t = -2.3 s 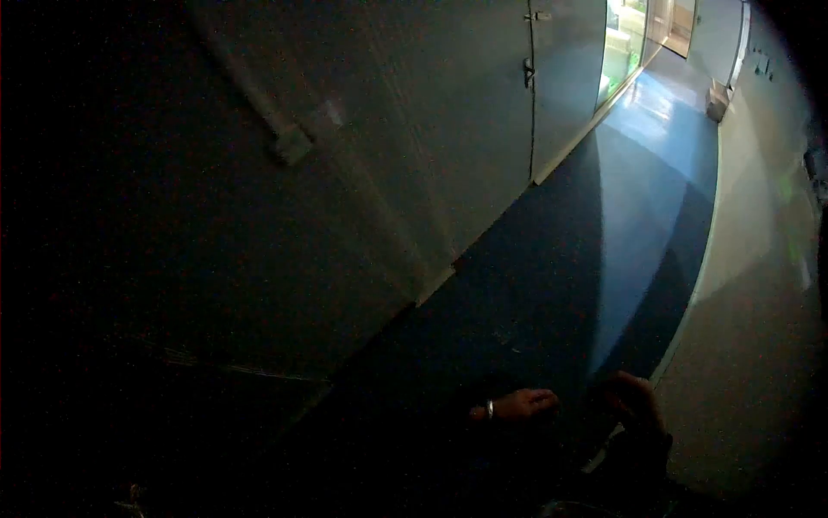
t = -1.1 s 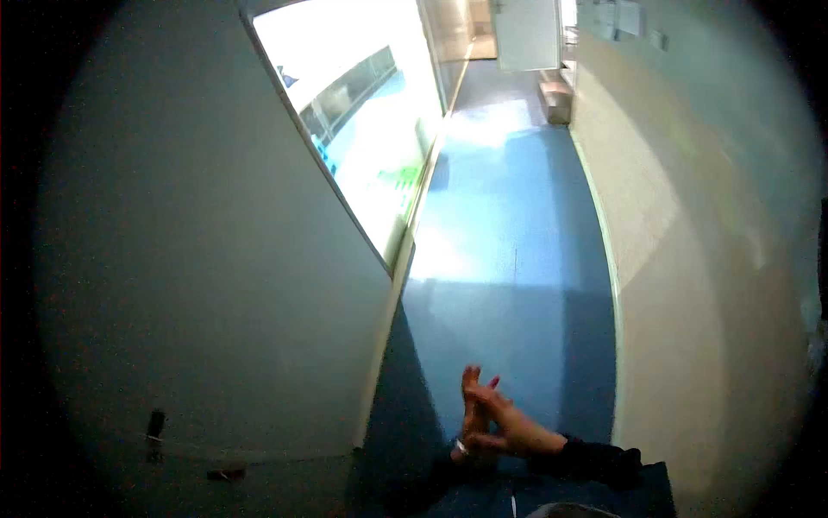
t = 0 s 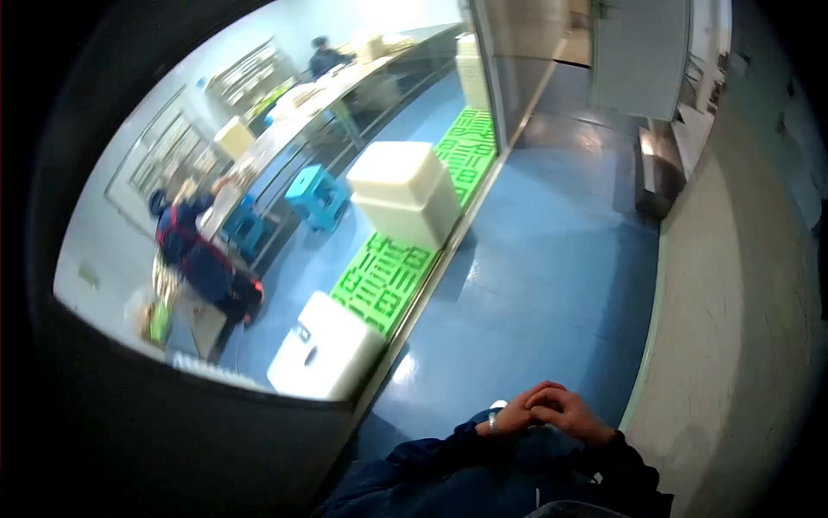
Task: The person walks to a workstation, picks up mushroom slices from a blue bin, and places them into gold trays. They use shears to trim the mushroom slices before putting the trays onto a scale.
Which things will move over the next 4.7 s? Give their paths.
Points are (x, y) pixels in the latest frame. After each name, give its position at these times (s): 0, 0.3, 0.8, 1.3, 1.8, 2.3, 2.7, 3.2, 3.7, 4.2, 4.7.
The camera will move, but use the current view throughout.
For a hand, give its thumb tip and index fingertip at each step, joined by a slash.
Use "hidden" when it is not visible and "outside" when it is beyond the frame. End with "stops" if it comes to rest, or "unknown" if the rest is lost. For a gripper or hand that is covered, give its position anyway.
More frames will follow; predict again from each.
left hand: (550, 406)/(561, 387) (627, 262)/(628, 260) (623, 136)/(624, 143) (607, 89)/(606, 93) (626, 55)/(626, 59) (639, 47)/(641, 52) (641, 51)/(643, 56) (648, 53)/(649, 58) (672, 56)/(672, 60) (683, 49)/(684, 53) (685, 48)/(686, 52)
right hand: (534, 406)/(527, 404) (632, 231)/(623, 239) (623, 116)/(620, 123) (609, 75)/(607, 80) (625, 47)/(624, 50) (639, 40)/(638, 43) (641, 43)/(640, 46) (648, 47)/(646, 50) (673, 52)/(670, 54) (684, 46)/(682, 47) (686, 43)/(684, 45)

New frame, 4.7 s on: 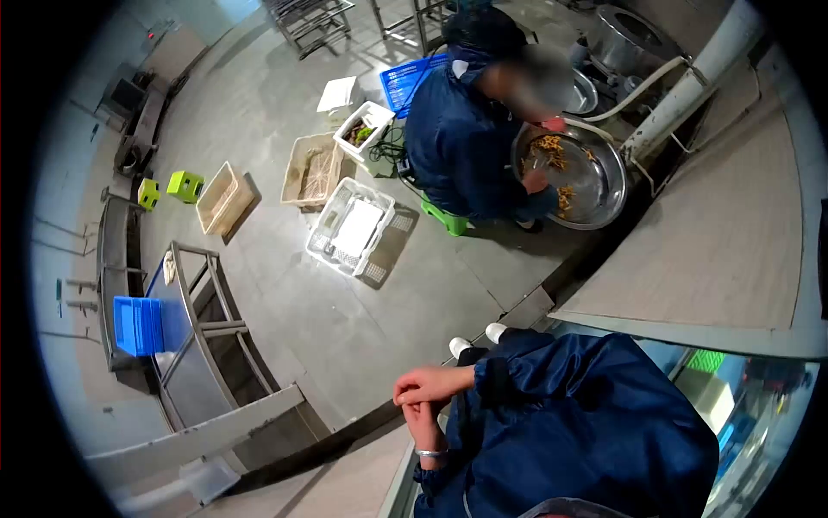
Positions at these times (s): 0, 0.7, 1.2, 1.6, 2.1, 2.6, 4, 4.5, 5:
left hand: (422, 388)/(414, 379) (458, 320)/(450, 314) (479, 292)/(468, 286) (485, 283)/(473, 277) (485, 286)/(470, 278) (441, 302)/(432, 296) (377, 414)/(378, 410) (351, 359)/(356, 360) (330, 280)/(337, 280)
right hand: (402, 399)/(401, 399) (440, 318)/(433, 324) (462, 283)/(457, 292) (465, 274)/(458, 283) (460, 274)/(454, 285) (412, 296)/(409, 304) (372, 407)/(381, 409) (343, 344)/(350, 349) (589, 375)/(596, 377)

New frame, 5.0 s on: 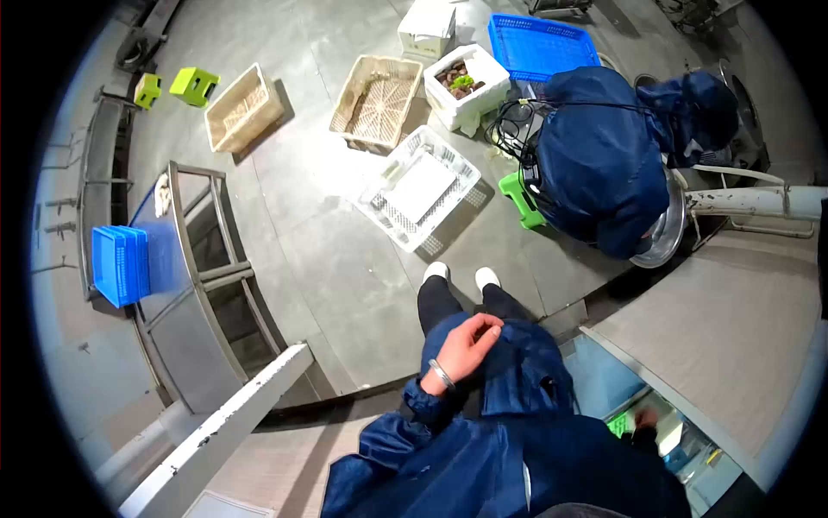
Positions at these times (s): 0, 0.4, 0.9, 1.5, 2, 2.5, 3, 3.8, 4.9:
left hand: (494, 327)/(497, 322) (462, 332)/(466, 333) (428, 325)/(435, 328) (412, 299)/(421, 302) (528, 348)/(526, 343) (547, 379)/(543, 366) (463, 376)/(462, 364) (260, 304)/(269, 302) (169, 101)/(170, 113)
right hand: (629, 407)/(634, 411) (538, 344)/(532, 344) (526, 376)/(522, 380) (567, 258)/(568, 240) unknown

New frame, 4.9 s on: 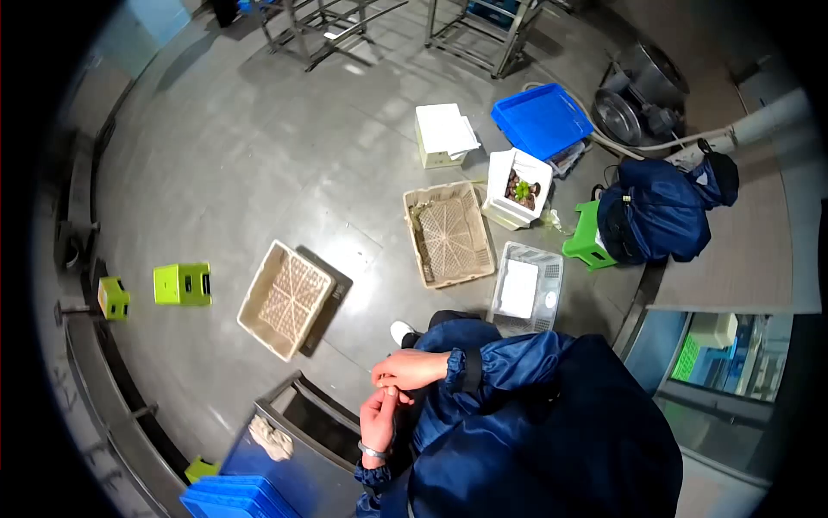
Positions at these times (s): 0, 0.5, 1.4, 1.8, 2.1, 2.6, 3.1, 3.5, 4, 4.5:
left hand: (394, 385)/(408, 396) (342, 269)/(353, 285) (265, 94)/(266, 110) (251, 84)/(249, 95) (259, 62)/(265, 71) (262, 40)/(268, 43) (216, 44)/(223, 44) (182, 47)/(187, 46) (180, 25)/(181, 28) (173, 24)/(175, 25)
right hand: (384, 379)/(384, 382) (354, 306)/(347, 301) (265, 115)/(266, 122) (249, 107)/(253, 112) (255, 90)/(259, 95) (253, 59)/(254, 61) (212, 59)/(211, 60) (187, 63)/(188, 63) (184, 37)/(185, 37) (172, 32)/(173, 33)

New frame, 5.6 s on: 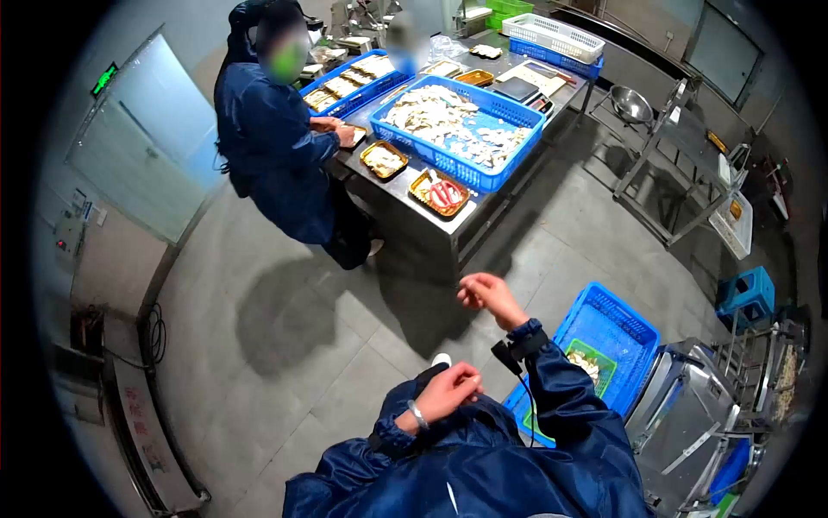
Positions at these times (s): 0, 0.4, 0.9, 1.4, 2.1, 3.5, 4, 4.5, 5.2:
white paper label: hidden hidden (444, 98) (444, 98) (465, 98) (499, 67) stops
empty gold tray: (475, 79) (475, 79) (475, 79) (475, 79) (475, 79) (471, 81) (469, 83) (471, 87) (514, 86)
left hand: (479, 377)/(481, 376) (590, 279)/(583, 280) (588, 134)/(582, 142) (534, 91)/(534, 94) (469, 110)/(470, 115) (494, 100)/(498, 101) (489, 114)/(491, 114) (480, 128)/(482, 129) (476, 130)/(479, 132)
right hand: (468, 282)/(462, 287) (536, 198)/(530, 201) (517, 100)/(516, 104) (467, 88)/(468, 94) (477, 90)/(478, 90) (485, 71)/(481, 71) (482, 77)/(480, 77) (481, 82)/(481, 83) (517, 85)/(510, 82)

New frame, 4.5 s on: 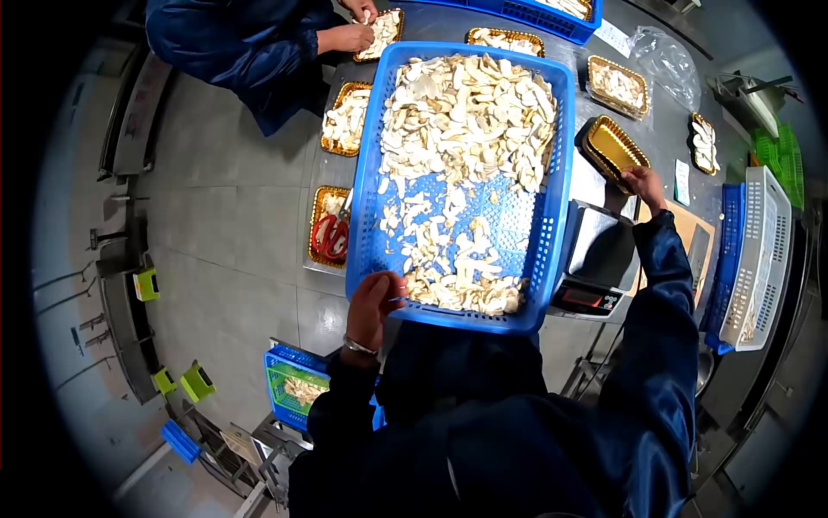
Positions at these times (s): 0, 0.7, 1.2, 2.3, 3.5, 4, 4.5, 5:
empty gold tray: (617, 150) (612, 250) (610, 263) stops
handful of mushroom slices: hidden hidden hidden (418, 282) (391, 233) (395, 240) (386, 254) (385, 259)
left hand: (383, 275)/(394, 274) (391, 263)/(402, 263) (386, 274)/(397, 273) (423, 259)/(433, 258) (400, 233)/(400, 218) (405, 238)/(413, 241) (391, 231)/(397, 233) (389, 237)/(396, 239)
right hand: (622, 170)/(622, 170) (584, 279)/(587, 263) (489, 242)/(495, 244) (482, 244)/(487, 239) (449, 229)/(451, 223) (454, 197)/(463, 196) (463, 214)/(460, 213) (444, 240)/(444, 233)

